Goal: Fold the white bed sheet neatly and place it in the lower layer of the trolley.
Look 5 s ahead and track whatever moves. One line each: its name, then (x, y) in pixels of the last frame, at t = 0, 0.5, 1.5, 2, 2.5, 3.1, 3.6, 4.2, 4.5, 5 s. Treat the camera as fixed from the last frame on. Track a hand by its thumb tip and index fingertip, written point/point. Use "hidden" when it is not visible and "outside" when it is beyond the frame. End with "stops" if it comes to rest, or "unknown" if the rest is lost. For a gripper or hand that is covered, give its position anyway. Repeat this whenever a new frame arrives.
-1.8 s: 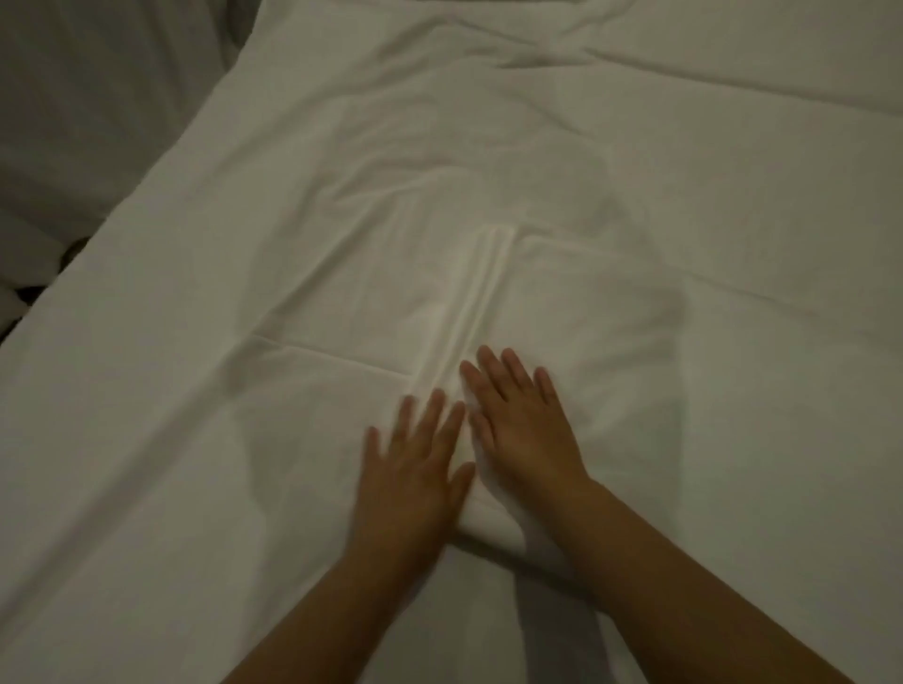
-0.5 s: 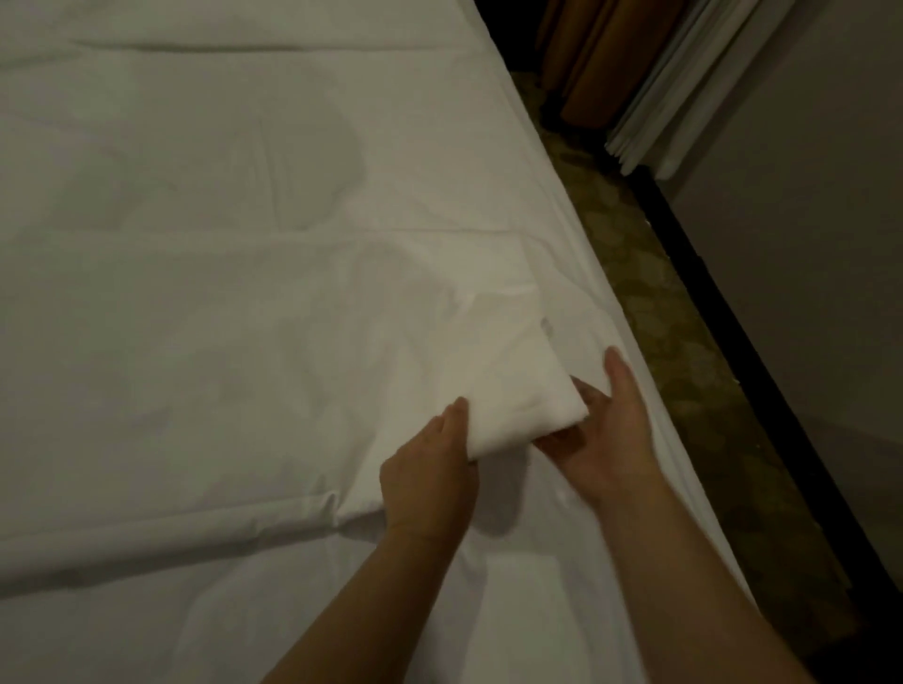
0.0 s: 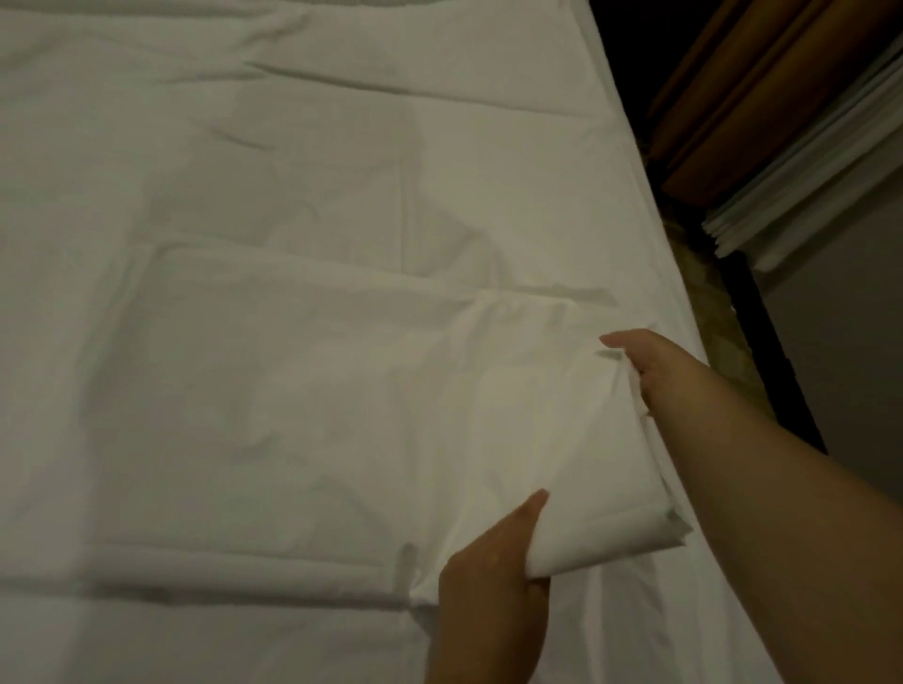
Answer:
folded white sheet with red label: (374, 430) (289, 414) (201, 441) (263, 438) (263, 438) (263, 438) (263, 438) (237, 475) outside hidden
left hand: (556, 575)/(566, 490) (383, 515)/(350, 528) outside (112, 503)/(77, 465) (207, 345)/(204, 292) (246, 303)/(249, 257) (77, 413)/(26, 330) outside/(25, 472) outside unknown
right hand: (598, 342)/(585, 358) (393, 190)/(411, 181) (40, 339)/(62, 286) (275, 303)/(273, 257) (232, 469)/(264, 425) (288, 366)/(311, 316) (312, 421)/(338, 353) (294, 480)/(278, 413) outside unknown

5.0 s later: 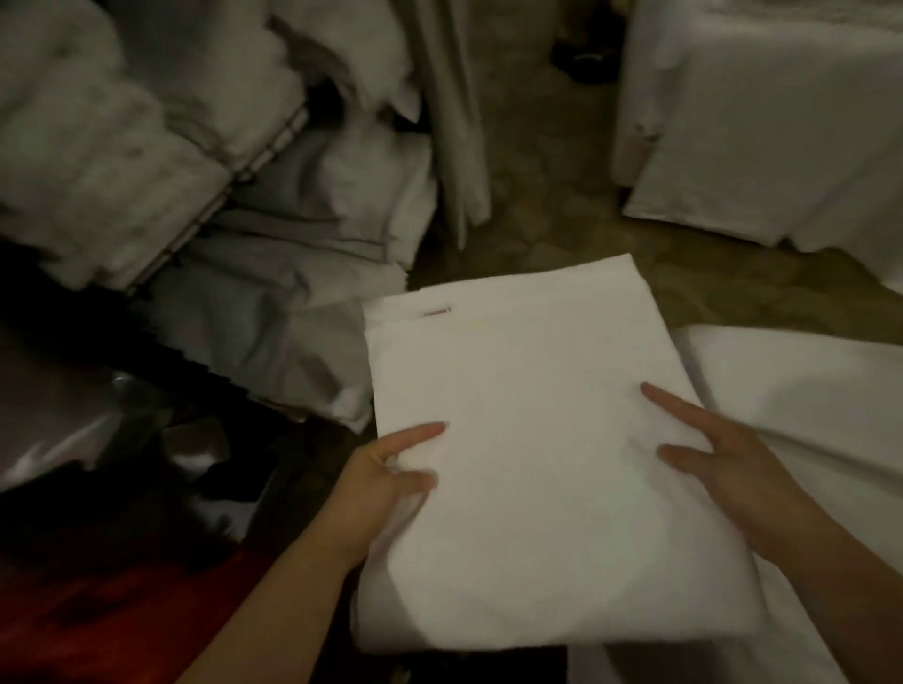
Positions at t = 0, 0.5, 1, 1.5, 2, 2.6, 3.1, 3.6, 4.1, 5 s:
folded white sheet with red label: (543, 465) (353, 306) (255, 287) (258, 292) (245, 308) (245, 308) (245, 308) hidden hidden hidden
left hand: (439, 483)/(449, 431) (301, 336)/(278, 295) (204, 331)/(191, 324) (203, 348)/(190, 345) (258, 314)/(225, 313) (263, 320)/(243, 323) (211, 327)/(216, 330) unknown
right hand: (657, 441)/(647, 382) (413, 255)/(384, 222) (289, 245)/(264, 229) (290, 250)/(270, 238) (260, 293)/(247, 273) (278, 292)/(266, 270) (213, 297)/(189, 278) unknown

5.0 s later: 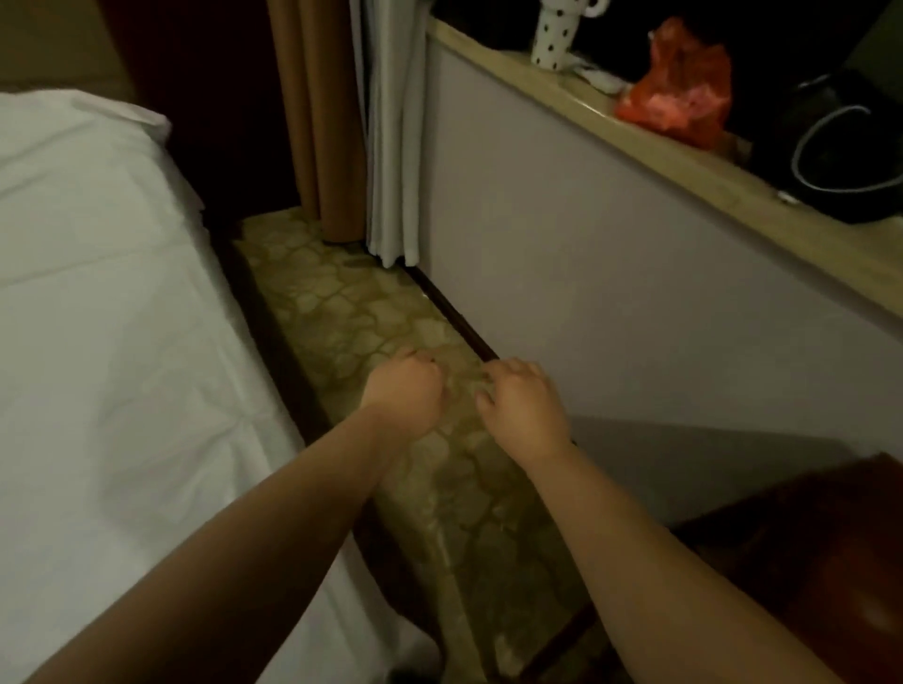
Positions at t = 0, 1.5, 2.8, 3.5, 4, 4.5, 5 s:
large white bed sheet: (78, 360) (78, 360) (372, 621) (363, 607) (348, 595) (334, 589) (281, 556)
left hand: (449, 375)/(441, 373) outside (421, 617)/(414, 633) (452, 643)/(460, 651) (508, 674)/outside (535, 637)/(514, 654) (504, 675)/(485, 676)
right hand: (481, 386)/(482, 375) (425, 597)/(401, 616) unknown

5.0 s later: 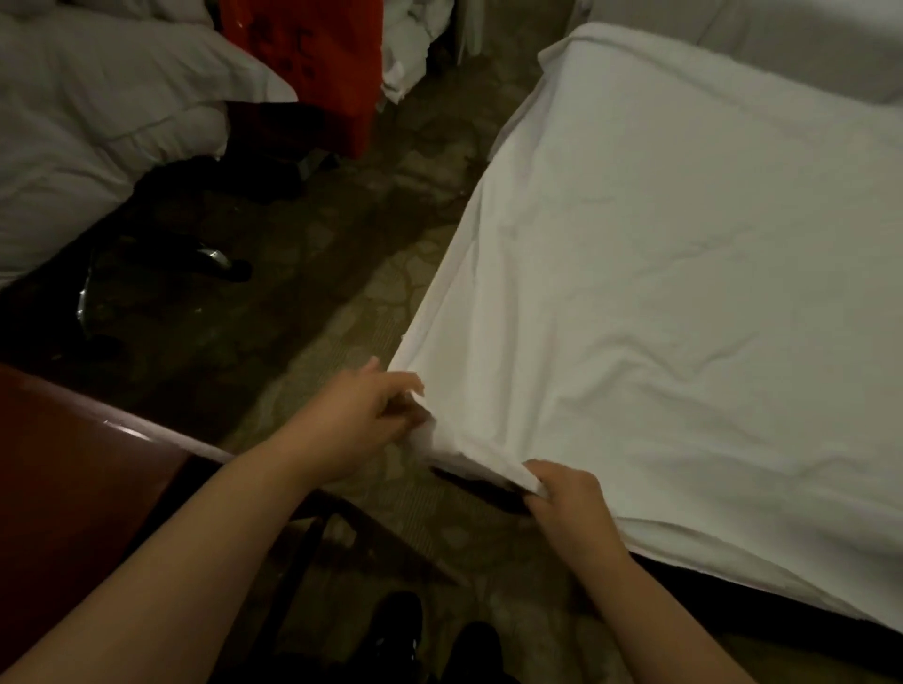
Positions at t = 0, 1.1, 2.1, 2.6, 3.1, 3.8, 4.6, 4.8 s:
large white bed sheet: (734, 310) (755, 110) (674, 34) (669, 51) (643, 31) (609, 27) (643, 42) (651, 36)
left hand: (419, 413)/(435, 403) (542, 112)/(544, 137) (567, 41)/(564, 34) (564, 61)/(563, 63) (558, 19)/(558, 19) (545, 19)/(546, 18) (543, 55)/(540, 66) (558, 31)/(551, 24)
right hand: (521, 477)/(502, 473) (589, 193)/(581, 184) (590, 40)/(595, 65) (584, 95)/(586, 104) (609, 33)/(612, 32) (585, 8)/(586, 9) (612, 50)/(614, 46) (627, 57)/(631, 57)

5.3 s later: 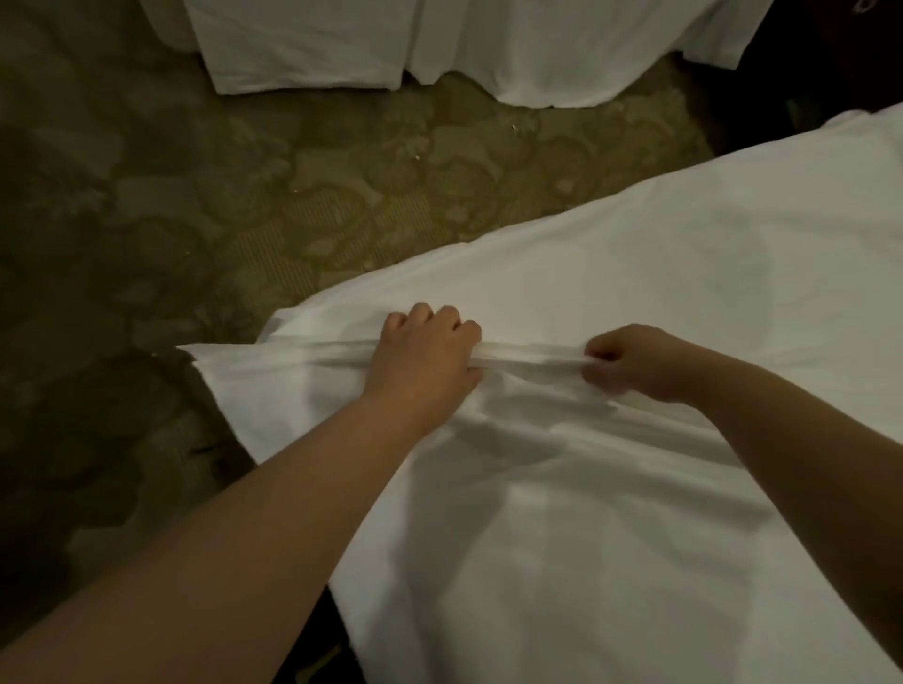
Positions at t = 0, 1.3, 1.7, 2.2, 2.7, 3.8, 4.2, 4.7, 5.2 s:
large white bed sheet: (677, 479) (659, 412) (640, 386) (664, 353) (813, 373) (813, 373) (813, 373) (842, 328) outside
left hand: (485, 349)/(479, 321) (506, 309)/(495, 302) (445, 255)/(442, 260) (404, 272)/(401, 267) (586, 336)/(570, 302) (645, 248)/(669, 228) (685, 227)/(713, 208) (758, 248)/(767, 249) (856, 254)/(835, 255)
right hand: (578, 369)/(593, 386) (676, 243)/(670, 251) (654, 200)/(648, 200) (617, 187)/(628, 195) (638, 323)/(629, 294) (655, 282)/(680, 303) (725, 215)/(743, 230) (781, 249)/(788, 268) (798, 218)/(819, 270)

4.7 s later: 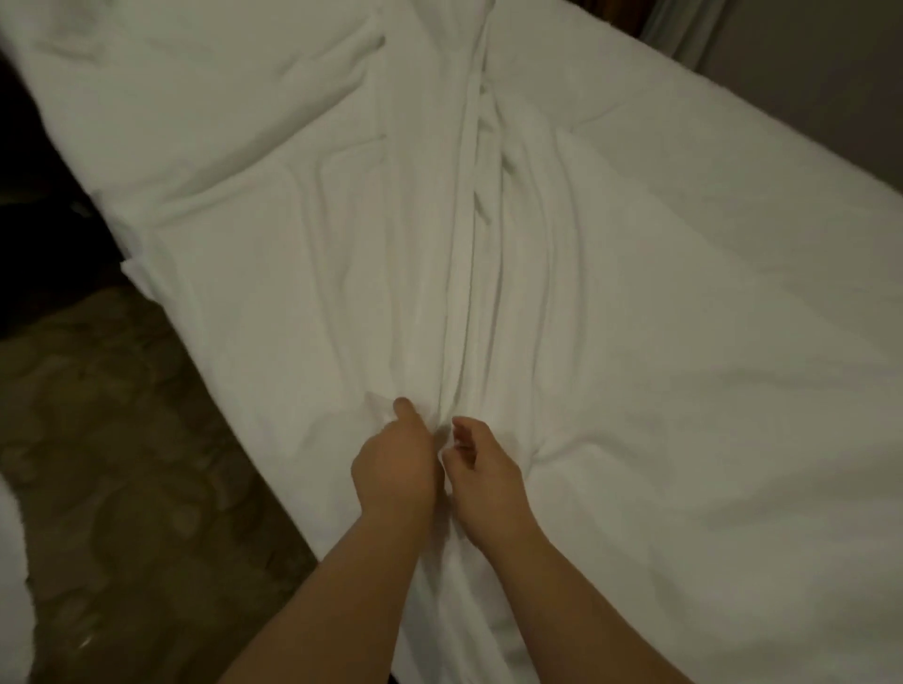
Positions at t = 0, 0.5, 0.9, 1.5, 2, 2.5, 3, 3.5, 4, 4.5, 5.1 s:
large white bed sheet: (487, 324) (449, 248) (401, 250) (379, 240) (350, 229) (298, 184) (267, 157) (295, 95) (326, 64) (273, 9) outside
left hand: (413, 427)/(402, 405) (390, 303)/(386, 318) (364, 276)/(358, 283) (327, 260)/(317, 260) (302, 205)/(282, 186) (191, 224)/(195, 233) (167, 197)/(171, 211) (255, 108)/(267, 94) (316, 43)/(321, 58) (282, 8)/(286, 5) outside
right hand: (450, 438)/(451, 406) (363, 382)/(414, 341) (345, 402)/(336, 419) (304, 462)/(292, 447) (228, 311)/(289, 301) (205, 384)/(198, 358) (179, 322)/(194, 345) (274, 96)/(300, 101) (330, 28)/(371, 64) (195, 28)/(206, 28) outside

